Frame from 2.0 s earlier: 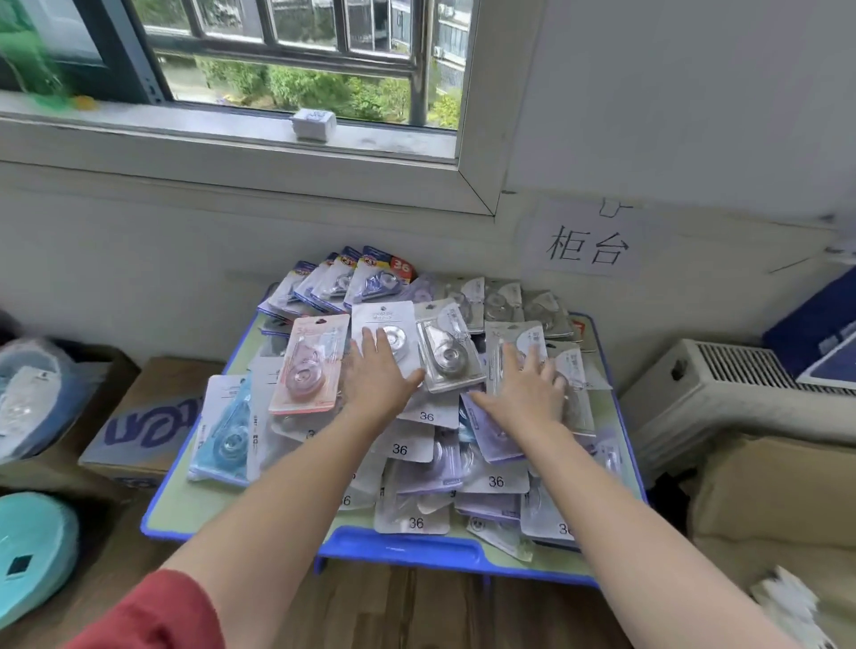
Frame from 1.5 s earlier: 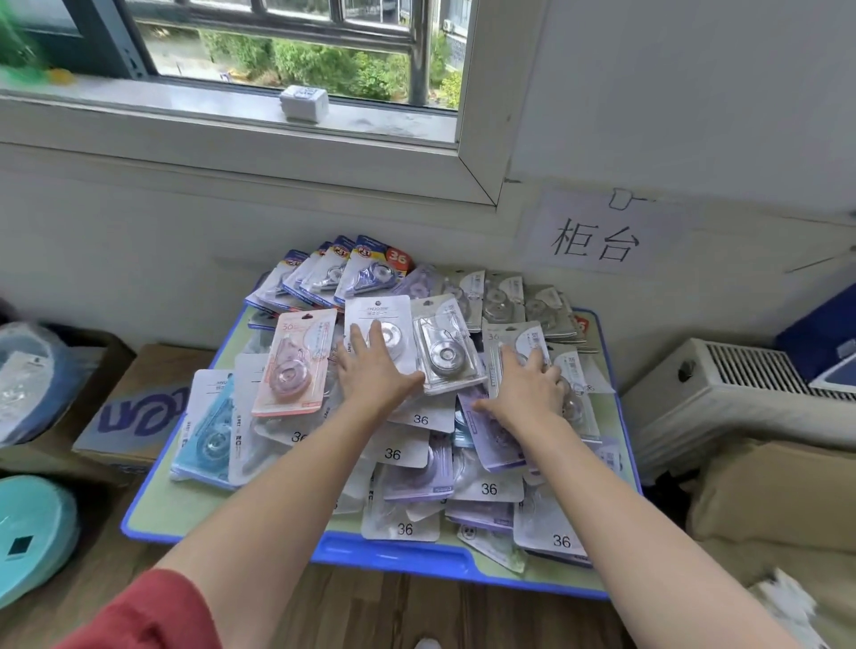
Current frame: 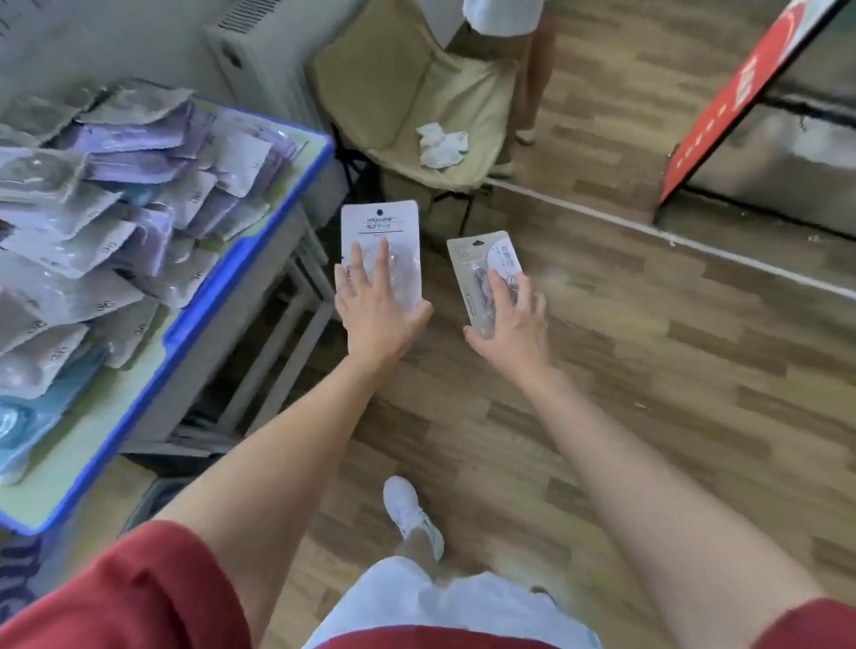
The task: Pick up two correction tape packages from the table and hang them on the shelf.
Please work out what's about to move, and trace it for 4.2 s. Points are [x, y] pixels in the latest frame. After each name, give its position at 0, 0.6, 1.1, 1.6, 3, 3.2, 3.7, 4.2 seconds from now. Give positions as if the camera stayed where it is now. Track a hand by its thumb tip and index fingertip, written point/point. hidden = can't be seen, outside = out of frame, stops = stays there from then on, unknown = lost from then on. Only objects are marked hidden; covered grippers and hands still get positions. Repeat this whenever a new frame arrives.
white correction tape package: [381, 260] [793, 440] outside outside outside outside outside outside
olive correction tape package: [487, 281] outside outside outside outside outside outside outside
left hand: [421, 302]/[378, 240] [797, 489]/[783, 410] outside outside outside outside outside outside
right hand: [463, 327]/[495, 270] outside outside outside outside outside outside outside

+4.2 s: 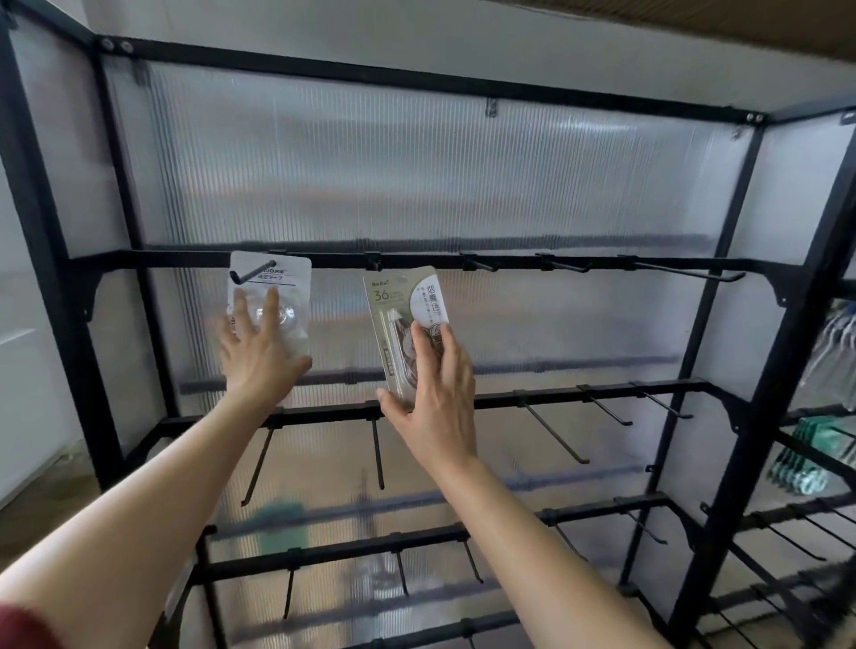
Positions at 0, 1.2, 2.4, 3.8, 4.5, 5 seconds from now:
olive correction tape package: [408, 333] [376, 306] hidden hidden hidden hidden
left hand: [303, 359]/[269, 287] [315, 379]/[274, 322] outside unknown
right hand: [377, 383]/[418, 322] [350, 357]/[378, 298] outside unknown

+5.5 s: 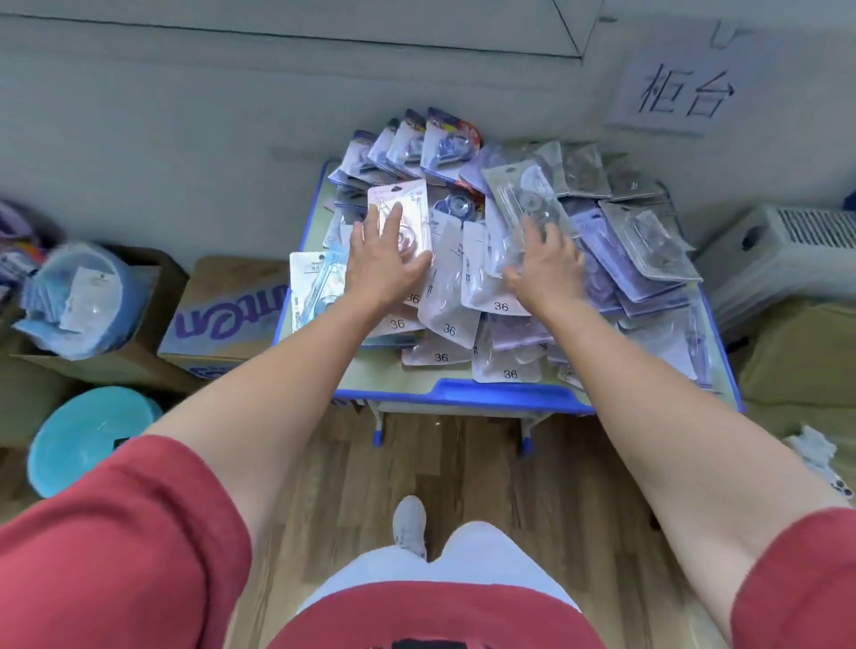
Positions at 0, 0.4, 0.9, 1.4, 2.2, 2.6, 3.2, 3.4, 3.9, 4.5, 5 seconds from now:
pink correction tape package: [400, 225] [398, 221] [395, 217] [438, 244] outside outside hidden hidden hidden hidden hidden
olive correction tape package: [527, 205] [523, 199] [523, 193] [536, 271] outside outside hidden hidden hidden hidden hidden
left hand: [424, 249]/[391, 202] [433, 230]/[394, 193] [426, 227]/[390, 191] [453, 281]/[444, 227] outside outside unknown
right hand: [512, 263]/[530, 213] [508, 226]/[538, 181] [503, 225]/[531, 182] [508, 310]/[550, 270] outside outside unknown

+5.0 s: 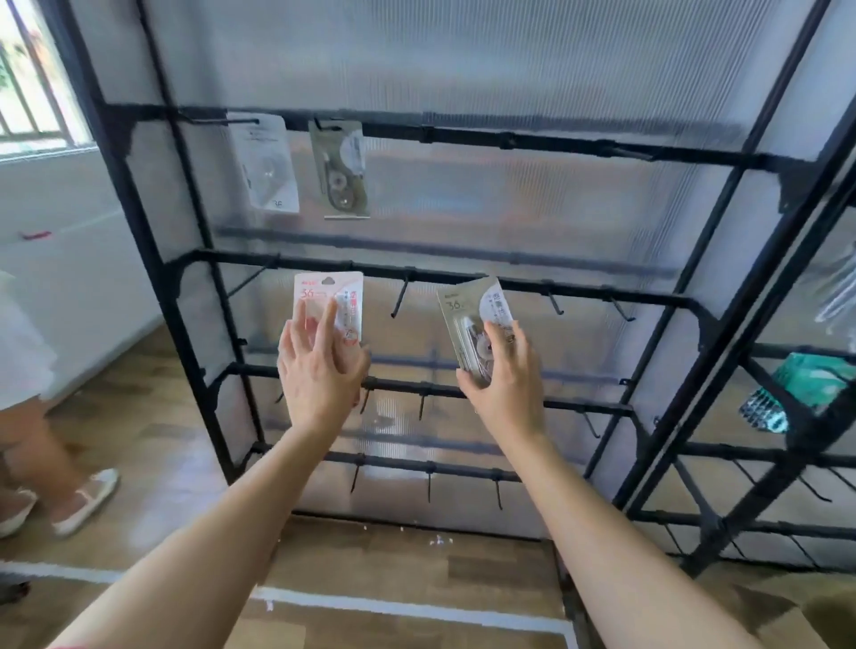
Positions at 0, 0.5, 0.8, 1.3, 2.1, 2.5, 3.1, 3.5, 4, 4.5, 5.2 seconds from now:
pink correction tape package: [328, 322] [362, 192] [415, 170] [425, 174] [425, 174] [425, 178] [425, 178] [425, 178] [425, 178] [425, 178] hidden
olive correction tape package: [479, 331] [449, 261] [467, 246] [485, 236] [488, 232] [438, 228] [326, 156] [320, 165] [332, 167] [327, 170] hidden
left hand: [364, 347]/[330, 298] [394, 219]/[363, 168] [440, 198]/[417, 148] [451, 199]/[427, 154] [443, 202]/[420, 154] [355, 226]/[335, 184] [310, 219]/[287, 176] [301, 219]/[279, 178] [299, 231]/[282, 192] [298, 277]/[282, 239] [290, 590]/[268, 536]
right hand: [459, 368]/[488, 322] [432, 295]/[464, 256] [450, 280]/[482, 245] [466, 271]/[499, 234] [470, 262]/[498, 229] [423, 266]/[446, 232] [316, 200]/[343, 162] [308, 202]/[336, 168] [332, 205]/[343, 159] [310, 261]/[327, 223] [349, 592]/[363, 523]

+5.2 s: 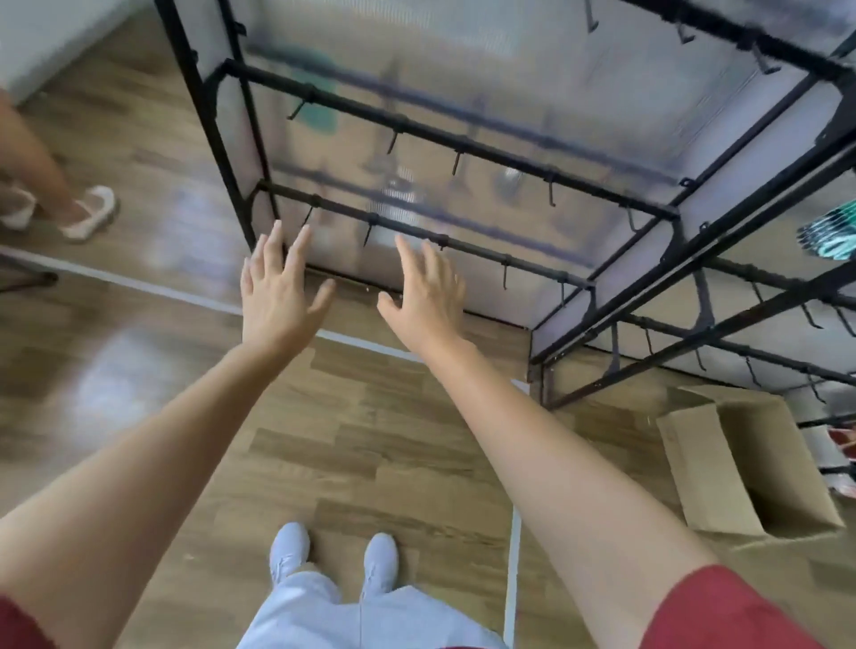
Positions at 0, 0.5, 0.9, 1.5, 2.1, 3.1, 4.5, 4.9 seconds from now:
left hand: [327, 277]/[303, 224] [78, 543]/[12, 485] outside unknown
right hand: [384, 290]/[403, 234] [181, 514]/[186, 439] outside outside unknown

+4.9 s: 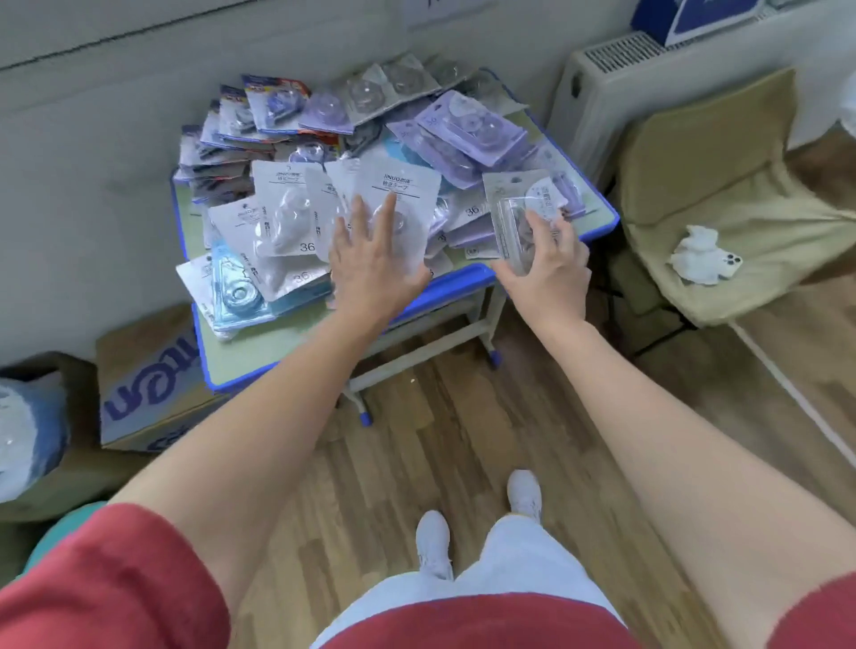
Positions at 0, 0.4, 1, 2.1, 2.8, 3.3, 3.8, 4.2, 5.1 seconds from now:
white correction tape package: [395, 219] [510, 332] outside outside outside hidden hidden hidden hidden
olive correction tape package: [522, 221] [658, 407] outside hidden hidden hidden hidden hidden hidden
left hand: [423, 263]/[388, 192] [532, 396]/[517, 317] outside outside unknown
right hand: [499, 260]/[531, 212] [622, 437]/[668, 397] outside unknown

